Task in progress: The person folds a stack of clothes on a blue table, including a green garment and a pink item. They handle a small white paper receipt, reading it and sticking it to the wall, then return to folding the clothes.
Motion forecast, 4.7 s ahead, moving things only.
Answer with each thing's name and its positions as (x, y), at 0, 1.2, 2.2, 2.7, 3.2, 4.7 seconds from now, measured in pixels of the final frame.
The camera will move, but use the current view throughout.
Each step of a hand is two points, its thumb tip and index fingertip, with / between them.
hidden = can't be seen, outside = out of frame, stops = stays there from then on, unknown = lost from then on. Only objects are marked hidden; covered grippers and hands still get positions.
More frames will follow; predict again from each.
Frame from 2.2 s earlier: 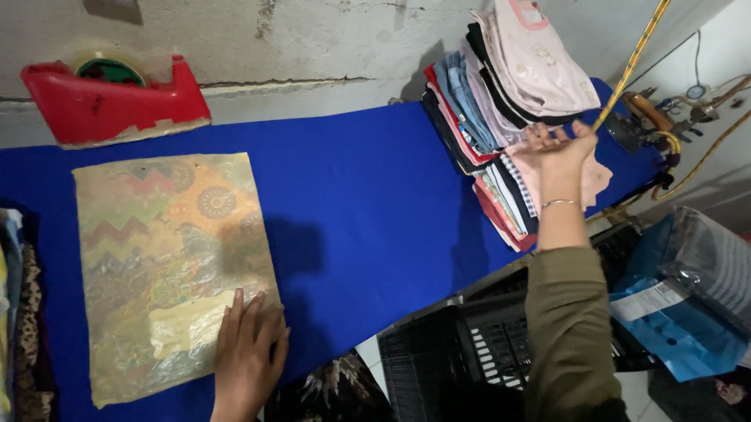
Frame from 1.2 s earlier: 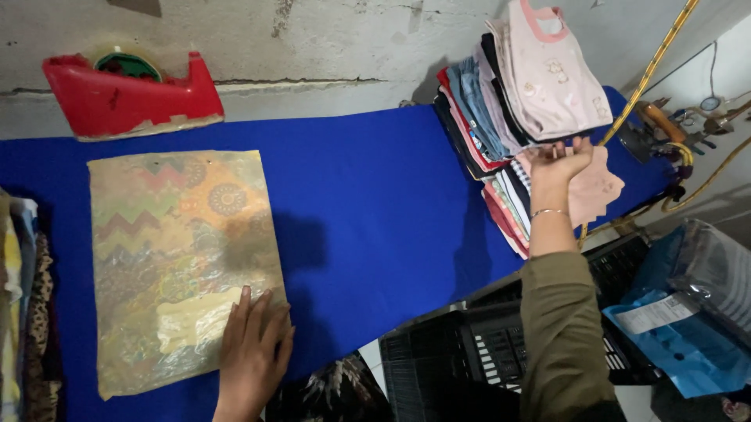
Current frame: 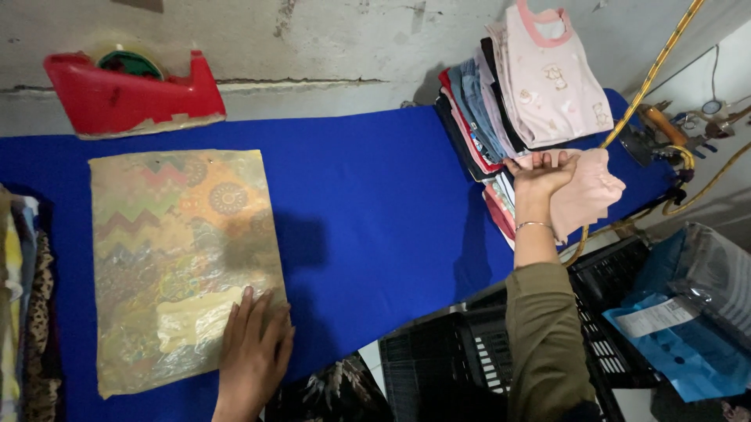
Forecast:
right hand: (579, 156)/(562, 156) (512, 155)/(509, 140) (520, 157)/(514, 148) (477, 175)/(476, 170) (477, 193)/(475, 176) (490, 199)/(490, 164)

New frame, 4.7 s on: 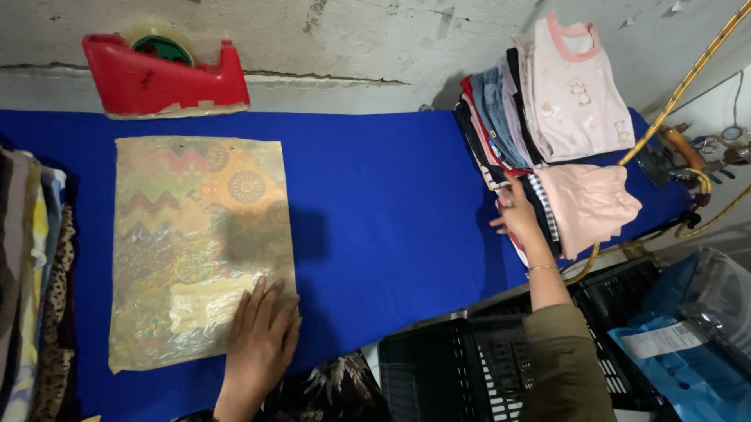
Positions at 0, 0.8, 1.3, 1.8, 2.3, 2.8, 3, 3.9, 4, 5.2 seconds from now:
right hand: (505, 210)/(508, 175) (503, 208)/(509, 184) (504, 208)/(500, 194) (500, 209)/(496, 192) (485, 220)/(485, 206) (485, 218)/(488, 193) (481, 214)/(495, 183) (474, 207)/(496, 183) (475, 204)/(496, 181) (421, 217)/(417, 182)

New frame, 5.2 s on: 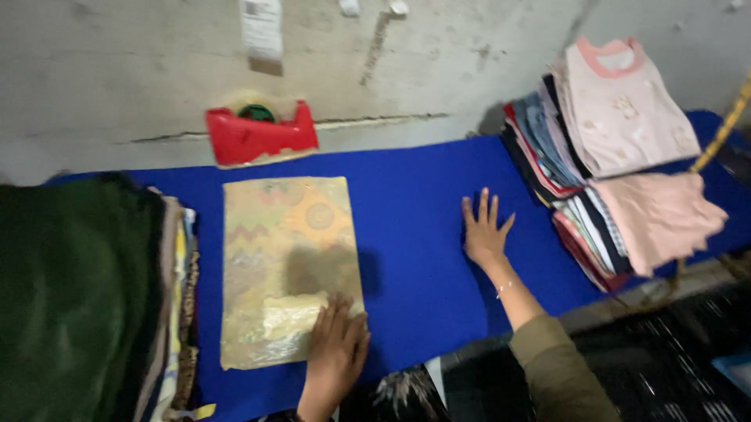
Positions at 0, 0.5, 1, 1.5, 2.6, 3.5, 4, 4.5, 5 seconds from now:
patterned tan folding board: (291, 270) (291, 270) (300, 272) (326, 291) (354, 288) (353, 291) (400, 273) (472, 231) (475, 229)
left hand: (365, 333)/(362, 313) (366, 334)/(359, 310) (289, 270)/(258, 241) (322, 305)/(286, 271) (269, 268)/(249, 236) (272, 269)/(253, 238) stops
right hand: (474, 234)/(468, 199) (363, 248)/(371, 216) (366, 245)/(371, 212) (387, 252)/(381, 221) (465, 245)/(473, 220) (276, 332)/(270, 279) (340, 287)/(332, 249) (413, 241)/(417, 198) (417, 239)/(422, 195)

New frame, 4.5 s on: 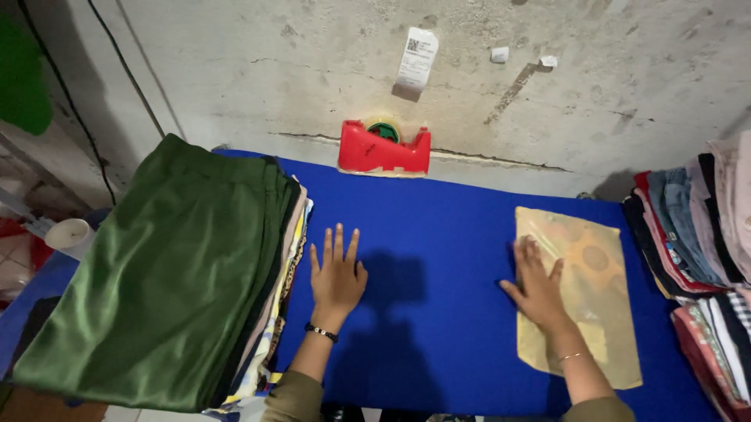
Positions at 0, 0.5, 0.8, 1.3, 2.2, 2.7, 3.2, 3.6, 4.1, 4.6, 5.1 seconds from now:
patterned tan folding board: (575, 293) (580, 292) (535, 273) stops
small white paper receipt: (417, 59) (417, 59) (417, 59) (417, 59) (417, 59) (411, 52) (391, 122) (355, 310) (313, 374) (288, 404) (330, 354)
left hand: (359, 264)/(355, 230) (359, 263)/(356, 230) (359, 263)/(356, 229) (360, 263)/(356, 230) (368, 240)/(360, 210) (357, 229)/(349, 202) (353, 224)/(345, 203) (331, 264)/(353, 247) (296, 347)/(321, 331) (245, 345)/(289, 354) (305, 300)/(343, 295)
right hand: (498, 282)/(516, 241) (503, 281)/(521, 239) (503, 280)/(522, 240) (497, 286)/(528, 237) (379, 248)/(377, 216) (422, 62)/(433, 66) (392, 138)/(392, 133) (356, 316)/(354, 322) (327, 370)/(322, 372) (315, 398)/(310, 388) (353, 383)/(342, 381)

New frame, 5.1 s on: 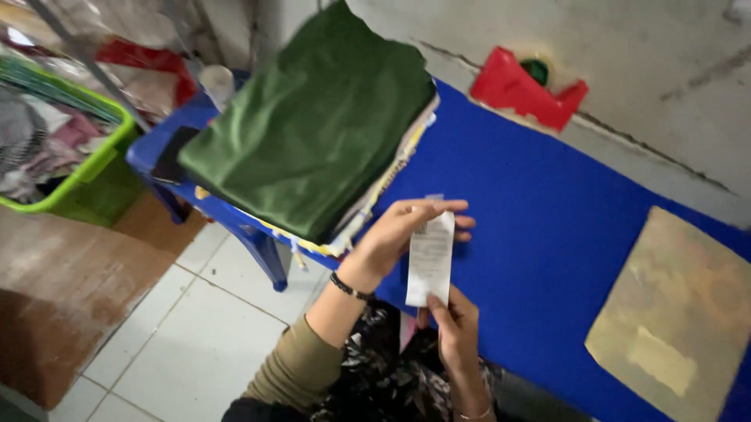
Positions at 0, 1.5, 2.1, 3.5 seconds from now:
small white paper receipt: (429, 258) (462, 270) (461, 278) (444, 272)
left hand: (431, 198)/(461, 210) (460, 205)/(490, 235) (438, 205)/(481, 250) (428, 210)/(469, 241)
right hand: (430, 296)/(418, 291) (488, 247)/(489, 226) (478, 231)/(474, 230) (455, 226)/(455, 222)

